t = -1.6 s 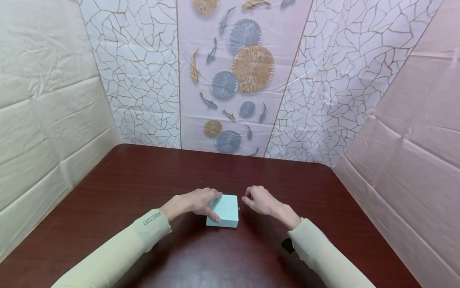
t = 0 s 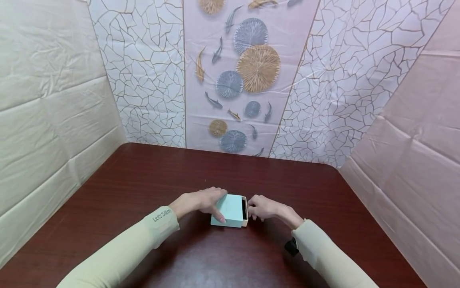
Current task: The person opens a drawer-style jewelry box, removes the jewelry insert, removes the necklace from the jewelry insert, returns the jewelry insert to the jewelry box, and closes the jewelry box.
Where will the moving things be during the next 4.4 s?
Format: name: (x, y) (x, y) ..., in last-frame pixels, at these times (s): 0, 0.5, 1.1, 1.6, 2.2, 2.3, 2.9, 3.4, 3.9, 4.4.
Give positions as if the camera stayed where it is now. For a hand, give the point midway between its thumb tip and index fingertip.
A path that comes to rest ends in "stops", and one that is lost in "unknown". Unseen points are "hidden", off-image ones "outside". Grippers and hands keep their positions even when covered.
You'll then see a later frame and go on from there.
cream jewelry box drawer: (245, 212) (245, 213) (246, 213) (247, 213) (250, 214) (251, 214) (252, 214) (253, 214) (255, 215) (256, 218)
left hand: (230, 209) (230, 209) (231, 208) (231, 208) (231, 209) (230, 209) (230, 210) (231, 209) (231, 209) (245, 207)
right hand: (254, 211) (253, 210) (253, 210) (256, 210) (262, 210) (263, 210) (265, 210) (268, 211) (269, 210) (262, 209)

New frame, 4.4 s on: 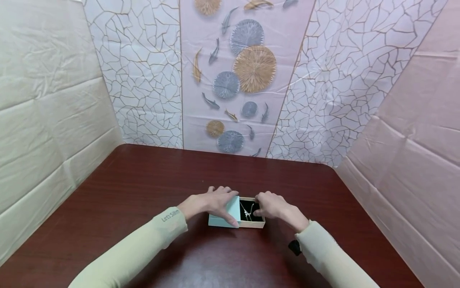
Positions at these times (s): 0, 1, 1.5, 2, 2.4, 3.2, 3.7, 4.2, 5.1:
black square jewelry insert: (250, 211) (251, 209) (255, 206) (261, 196) (269, 183) (286, 158) (290, 158) (294, 162) (293, 170)
silver pendant necklace: (248, 213) (248, 213) (250, 208) (257, 197) (262, 184) (281, 159) (284, 160) (287, 165) (291, 174)
left hand: (242, 207) (249, 208) (248, 207) (248, 207) (248, 207) (270, 162) (277, 150) (279, 157) (284, 163)
right hand: (259, 209) (260, 202) (264, 197) (272, 186) (278, 174) (296, 153) (299, 152) (305, 145) (293, 161)

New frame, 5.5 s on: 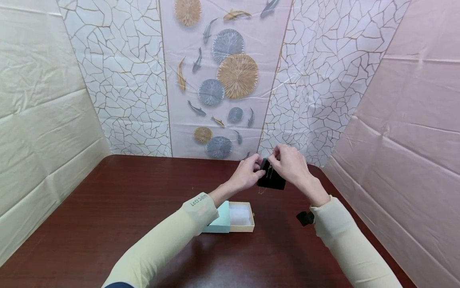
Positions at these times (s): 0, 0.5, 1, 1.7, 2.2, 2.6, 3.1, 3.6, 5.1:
black square jewelry insert: (272, 175) (273, 180) (273, 185) (273, 187) (272, 184) (270, 182) (269, 181) (267, 180) (266, 177)
silver pendant necklace: (270, 170) (284, 159) (290, 155) (297, 152) (300, 155) (297, 166) (296, 177) (292, 189) (291, 194)
left hand: (269, 168) (267, 173) (269, 179) (269, 181) (268, 177) (266, 175) (263, 173) (263, 173) (260, 172)
right hand: (278, 157) (291, 147) (300, 141) (309, 138) (311, 141) (310, 149) (308, 164) (304, 177) (281, 181)

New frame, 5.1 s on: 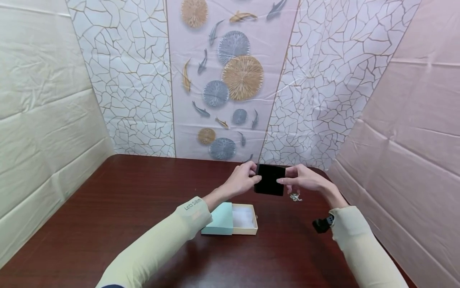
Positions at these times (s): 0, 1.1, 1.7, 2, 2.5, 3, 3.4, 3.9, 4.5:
cream jewelry box drawer: (244, 219) (244, 219) (244, 219) (244, 219) (244, 219) (244, 219) (242, 220) (237, 220) (233, 219)
black square jewelry insert: (270, 179) (251, 213) (243, 215) (243, 217) (243, 218) (238, 217) stops
left hand: (264, 174) (235, 215) (235, 215) (235, 215) (235, 215) (230, 211) stops
right hand: (286, 184) (267, 210) (256, 215) (251, 214) (247, 216) (262, 217) (261, 217) (253, 217) (247, 216)

